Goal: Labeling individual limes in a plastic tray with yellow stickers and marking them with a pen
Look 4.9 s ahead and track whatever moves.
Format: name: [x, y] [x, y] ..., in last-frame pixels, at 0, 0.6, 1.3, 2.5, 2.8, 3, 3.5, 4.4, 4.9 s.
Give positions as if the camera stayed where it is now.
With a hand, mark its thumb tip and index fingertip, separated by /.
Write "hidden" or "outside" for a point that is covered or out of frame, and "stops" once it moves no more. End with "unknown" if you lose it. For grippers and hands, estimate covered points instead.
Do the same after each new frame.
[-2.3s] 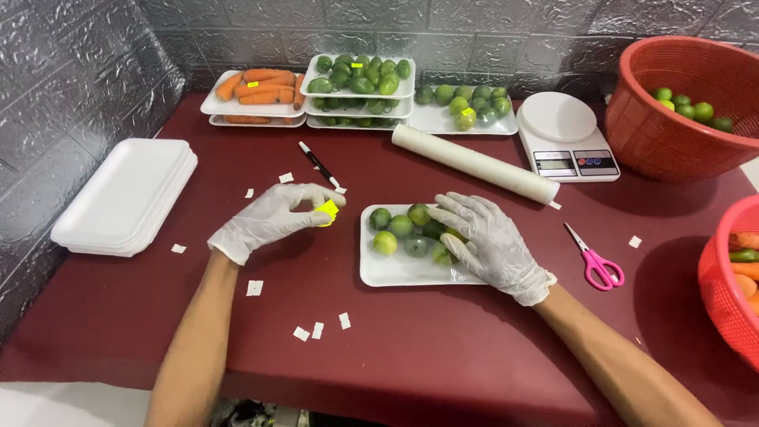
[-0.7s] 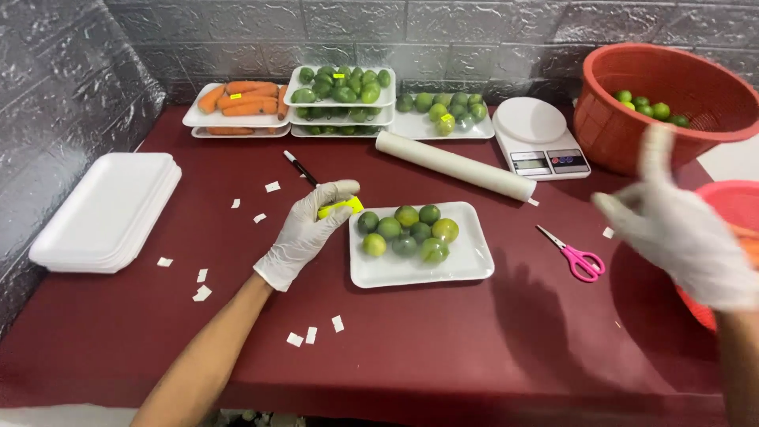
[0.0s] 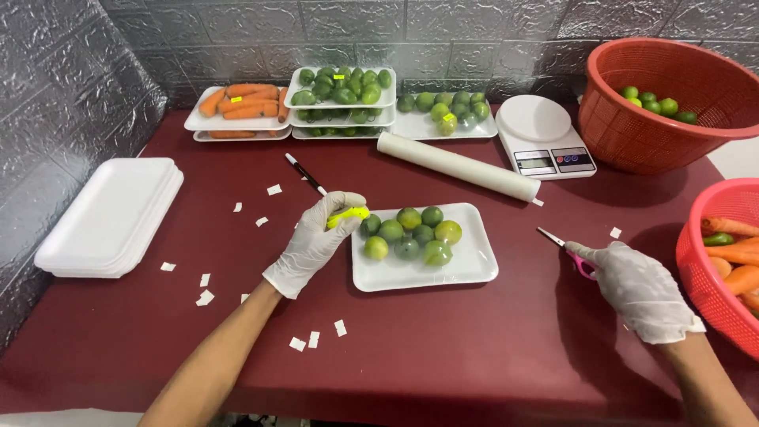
roll of yellow stickers: [347, 217] [356, 218] [351, 211] [403, 245] [396, 254] stops
pink-handled scissors: [574, 255] [559, 250] [603, 172] [441, 285] [436, 290] stops
left hand: [361, 217]/[362, 202] [365, 223]/[368, 197] [363, 212]/[362, 203] [415, 246]/[415, 237] [412, 257]/[411, 247] [412, 259]/[411, 248] [414, 259]/[410, 249] [411, 258]/[414, 245] [414, 261]/[421, 245]
right hand: [607, 267]/[563, 245] [571, 262]/[564, 243] [576, 171]/[590, 152] [437, 305]/[425, 284] [436, 313]/[424, 293] [436, 313]/[424, 287] stops

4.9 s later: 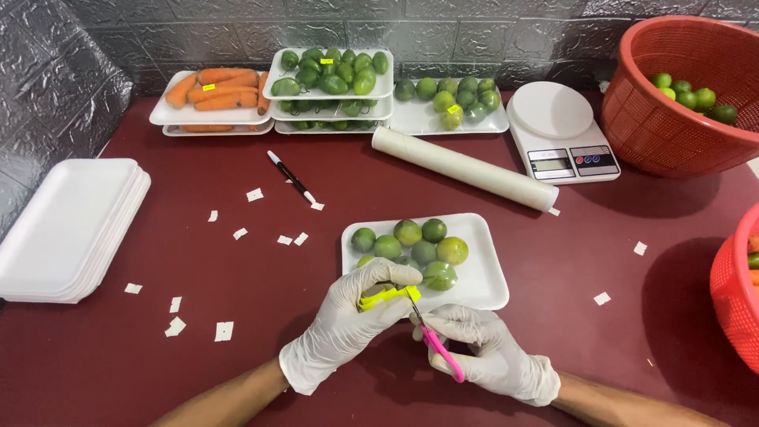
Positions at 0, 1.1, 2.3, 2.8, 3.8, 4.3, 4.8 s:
roll of yellow stickers: [384, 295] [388, 302] [390, 302] [393, 302] [386, 295] [375, 275] [306, 211]
pink-handled scissors: [433, 339] [436, 343] [438, 341] [438, 339] [435, 336] [423, 347] [408, 375]
left hand: [407, 300]/[416, 279] [414, 311]/[419, 286] [417, 309]/[421, 282] [417, 313]/[418, 280] [411, 299]/[417, 274] [391, 274]/[394, 260] [313, 199]/[313, 194]
right hand: [431, 359]/[422, 322] [434, 359]/[426, 324] [432, 355]/[421, 322] [433, 354]/[420, 316] [439, 353]/[416, 312] [420, 364]/[408, 329] [409, 378]/[410, 370]

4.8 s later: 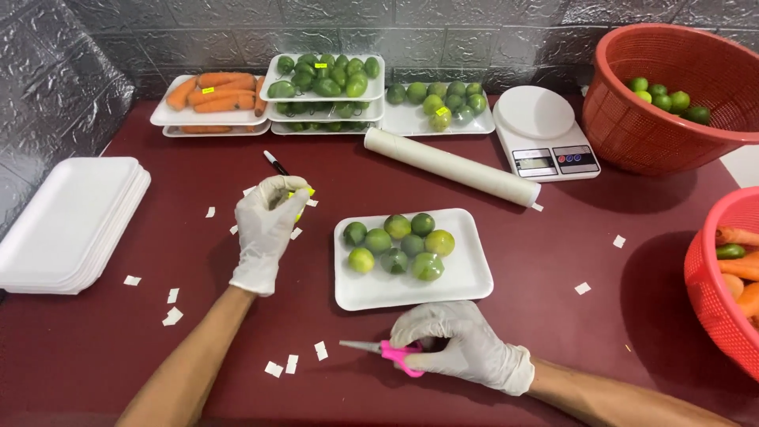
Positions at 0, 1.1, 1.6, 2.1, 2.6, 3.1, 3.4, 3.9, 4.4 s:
roll of yellow stickers: [299, 202] [280, 234] stops
pink-handled scissors: [393, 352] [343, 323] stops
small yellow sticker: hidden [417, 305] [422, 304] [427, 313] [430, 308] [397, 248] [401, 250] [400, 254] [397, 261]
left hand: [306, 192]/[307, 187] [417, 303]/[417, 293] [422, 301]/[412, 291] [427, 304]/[430, 300] [427, 306]/[430, 299] [385, 245]/[388, 245] [385, 244]/[399, 244] [380, 256]/[396, 256] [398, 277]/[405, 252]
right hand: [395, 360]/[395, 351] [427, 317]/[427, 318] [427, 314]/[428, 308] [429, 314]/[431, 316] [432, 312]/[436, 317] [427, 333]/[431, 336] [427, 341]/[432, 342] stops

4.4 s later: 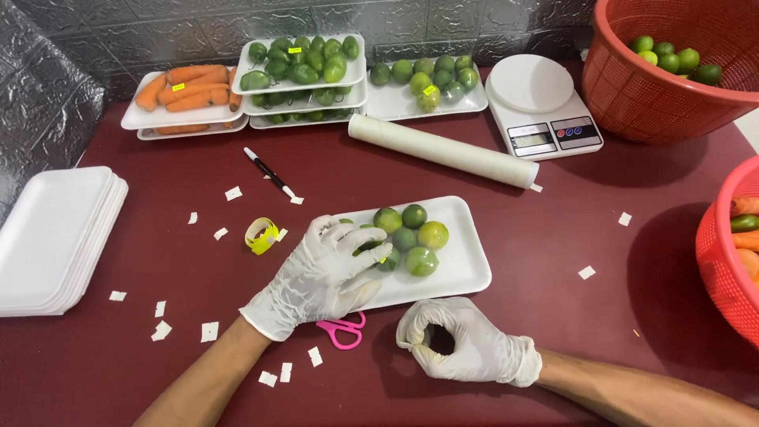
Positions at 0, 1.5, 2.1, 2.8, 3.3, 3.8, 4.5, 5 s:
black pen with white cap: [269, 172] [269, 172] [269, 172] [279, 178] [288, 190] [382, 287] [465, 240] [474, 269]
white sticker backing scrap: [404, 344] [409, 338] [380, 338] stops
left hand: [384, 277]/[390, 251] [381, 280]/[394, 249] [269, 204]/[279, 201] [268, 212]/[275, 180] [292, 203]/[294, 196] [361, 285]/[381, 263] [330, 219]/[324, 230] [327, 224]/[335, 219]
right hand: [417, 345]/[421, 349] [418, 342]/[414, 339] [402, 345]/[388, 350] [425, 316]/[410, 321] [392, 288]/[387, 227] [370, 301]/[346, 228] [421, 242]/[416, 234] [426, 261]/[425, 252]

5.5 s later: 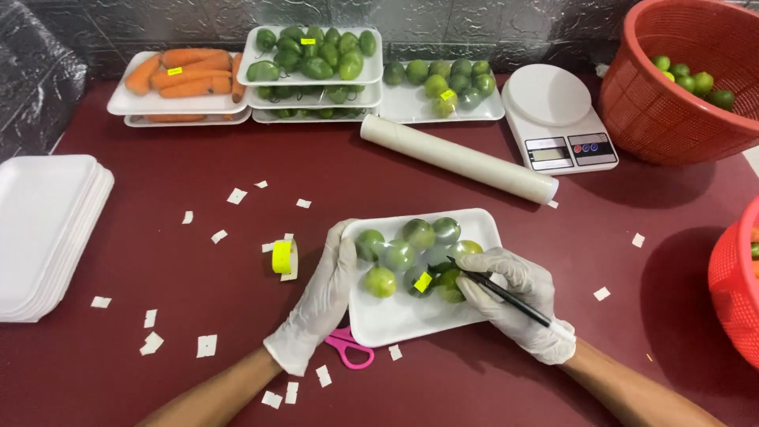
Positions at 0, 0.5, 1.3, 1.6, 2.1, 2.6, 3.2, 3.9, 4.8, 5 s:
black pen with white cap: [510, 299] [528, 290] [520, 283] [518, 293] [519, 291] [506, 283] stops
left hand: [348, 240]/[367, 224] [367, 256]/[380, 227] [363, 258]/[376, 227] [364, 257]/[376, 226] [394, 283]/[378, 224] [407, 306]/[378, 223] stops
right hand: [455, 281]/[456, 262] [461, 288]/[456, 274] [463, 289]/[458, 278] [459, 293]/[452, 283] [458, 288]/[454, 279] [449, 290]/[448, 284] [446, 292]/[443, 284] [443, 298]/[439, 288] [448, 291]/[442, 284] [446, 291]/[440, 286]

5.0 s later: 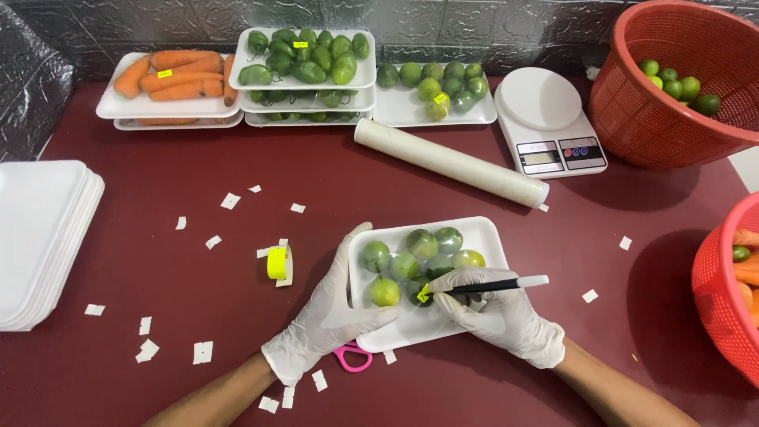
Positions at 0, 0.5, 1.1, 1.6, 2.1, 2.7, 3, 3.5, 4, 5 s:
black pen with white cap: [490, 286] [493, 283] [494, 280] [493, 283] [509, 295] [488, 404] [434, 349] [548, 261] [518, 258] [463, 269]
wrapped white tray of limes: [429, 282] [429, 283] [428, 283] [428, 283] [430, 283] [417, 275] [391, 243] [377, 227] [380, 242] [398, 249]
small yellow sticker: [423, 293] [424, 292] [424, 292] [425, 292] [425, 289] [406, 276] [378, 244] [365, 225] [369, 242] [376, 250]
left hand: [396, 310]/[368, 228] [395, 310]/[368, 227] [398, 310]/[368, 228] [397, 310]/[368, 228] [368, 270]/[365, 227] [334, 238]/[366, 266] [303, 226]/[341, 232] [289, 216]/[325, 224] [308, 223]/[311, 238] [342, 246]/[346, 214]
right hand: [437, 295]/[432, 290] [441, 291]/[436, 285] [442, 290]/[437, 282] [441, 292]/[437, 283] [449, 297]/[449, 293] [429, 381]/[428, 378] [422, 378]/[460, 361] [502, 245]/[485, 241] [493, 244]/[484, 233] [460, 269]/[452, 260]

